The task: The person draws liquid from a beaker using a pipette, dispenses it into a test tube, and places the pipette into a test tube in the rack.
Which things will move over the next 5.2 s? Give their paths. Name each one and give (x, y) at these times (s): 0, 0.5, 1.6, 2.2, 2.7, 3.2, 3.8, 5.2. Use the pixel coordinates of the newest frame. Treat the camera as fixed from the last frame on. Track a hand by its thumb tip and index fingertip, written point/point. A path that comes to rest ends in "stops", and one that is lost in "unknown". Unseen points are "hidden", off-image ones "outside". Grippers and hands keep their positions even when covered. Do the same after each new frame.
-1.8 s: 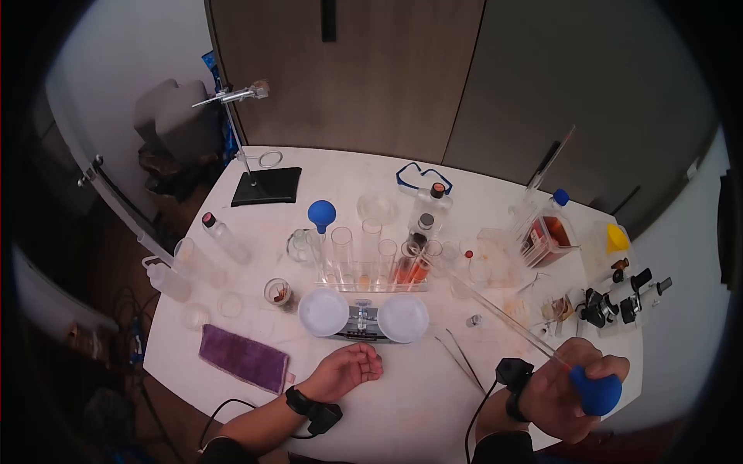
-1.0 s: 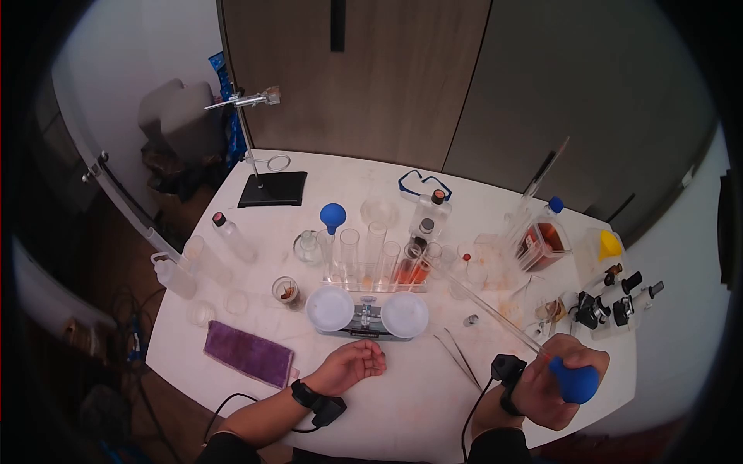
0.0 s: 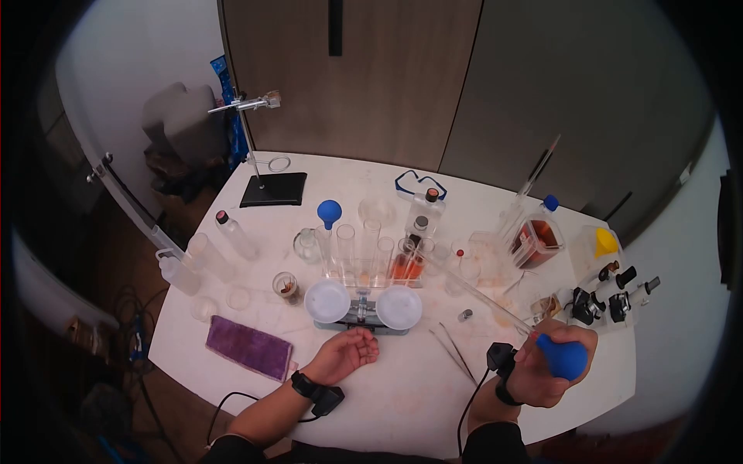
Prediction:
long glass pipette with blue bulb: (502, 310) (494, 306) (498, 319) (508, 320) (517, 326) (516, 324) (525, 310) (522, 321)
right hand: (566, 386)/(556, 328) (559, 393)/(558, 336) (549, 396)/(562, 326) (574, 407)/(572, 338) (580, 418)/(580, 350) (580, 417)/(580, 347) (590, 399)/(587, 340) (570, 392)/(569, 331)

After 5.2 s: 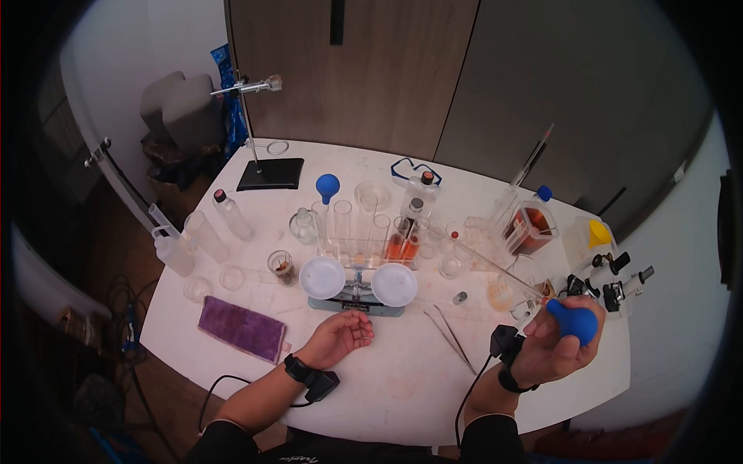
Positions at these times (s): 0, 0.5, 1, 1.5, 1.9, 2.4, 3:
long glass pipette with blue bulb: (521, 283) (515, 262) (484, 205) (472, 191) (461, 184) (453, 168) (473, 190)
right hand: (577, 350)/(568, 297) (592, 297)/(577, 261) (540, 181)/(520, 174) (516, 155)/(502, 154) (501, 140)/(492, 141) (480, 121)/(478, 136) (517, 149)/(504, 151)

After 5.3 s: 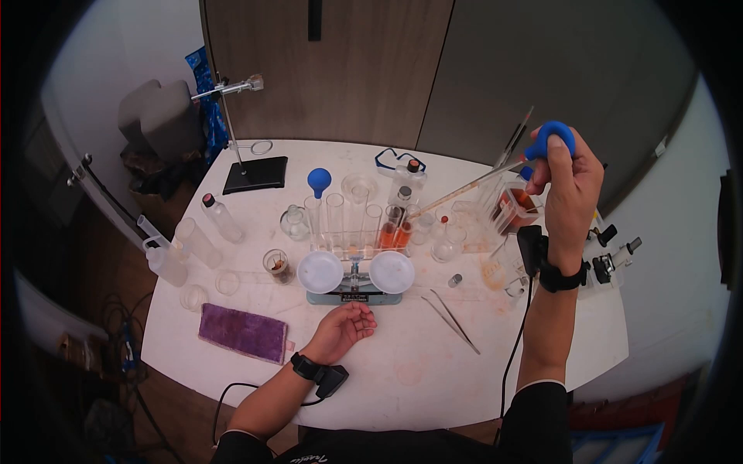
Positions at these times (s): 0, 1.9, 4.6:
long glass pipette with blue bulb: (495, 173) (513, 184) (503, 203)
right hand: (556, 135)/(536, 138) (603, 168)/(576, 155) (565, 201)/(553, 181)

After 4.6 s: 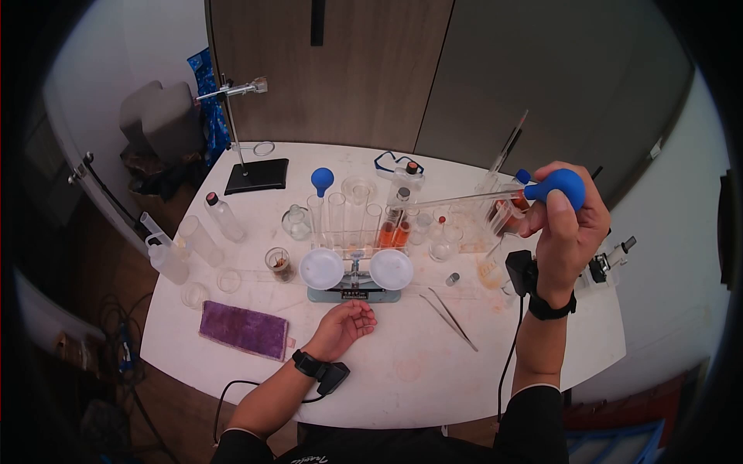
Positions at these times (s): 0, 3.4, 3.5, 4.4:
long glass pipette with blue bulb: (497, 195) (504, 194) (499, 193) (447, 166)
right hand: (554, 192)/(543, 175) (566, 189)/(561, 173) (555, 184)/(551, 171) (463, 125)/(466, 143)

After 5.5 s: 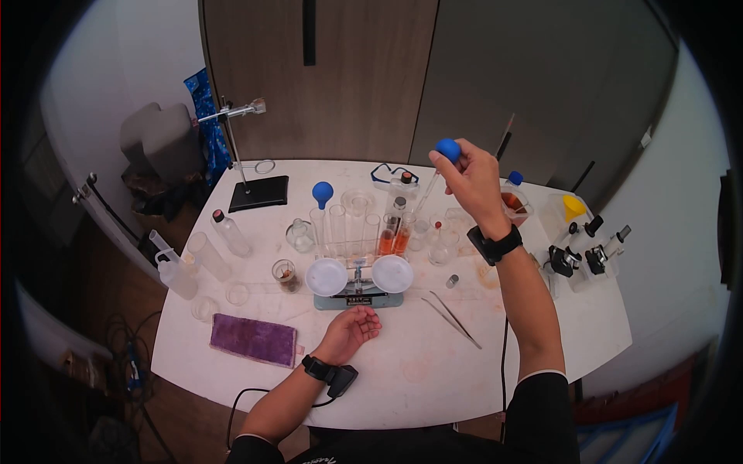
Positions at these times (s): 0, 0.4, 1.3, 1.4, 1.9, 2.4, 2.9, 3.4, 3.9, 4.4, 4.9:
right hand: (437, 154)/(444, 161) (439, 174)/(451, 165) (449, 432)/(452, 432) (446, 434)/(449, 434) (447, 436)/(446, 437) (454, 445)/(456, 447) (460, 412)/(463, 413) (453, 403)/(455, 403) (450, 400)/(453, 398) (445, 400)/(446, 397) (442, 404)/(444, 400)

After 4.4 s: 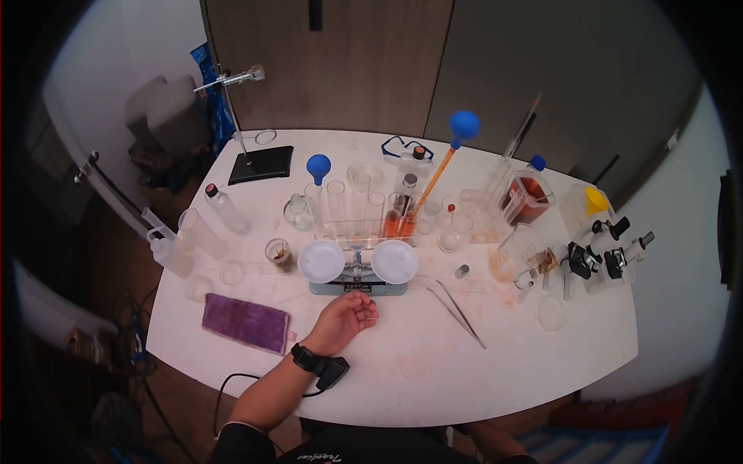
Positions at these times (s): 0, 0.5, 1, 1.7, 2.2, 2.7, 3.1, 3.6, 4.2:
right hand: (443, 393)/(445, 390) (439, 397)/(441, 393) (437, 402)/(438, 396) (432, 407)/(433, 399) (430, 410)/(429, 401) (430, 428)/(427, 419) (460, 426)/(462, 419) (502, 214)/(508, 197) (441, 121)/(441, 117)

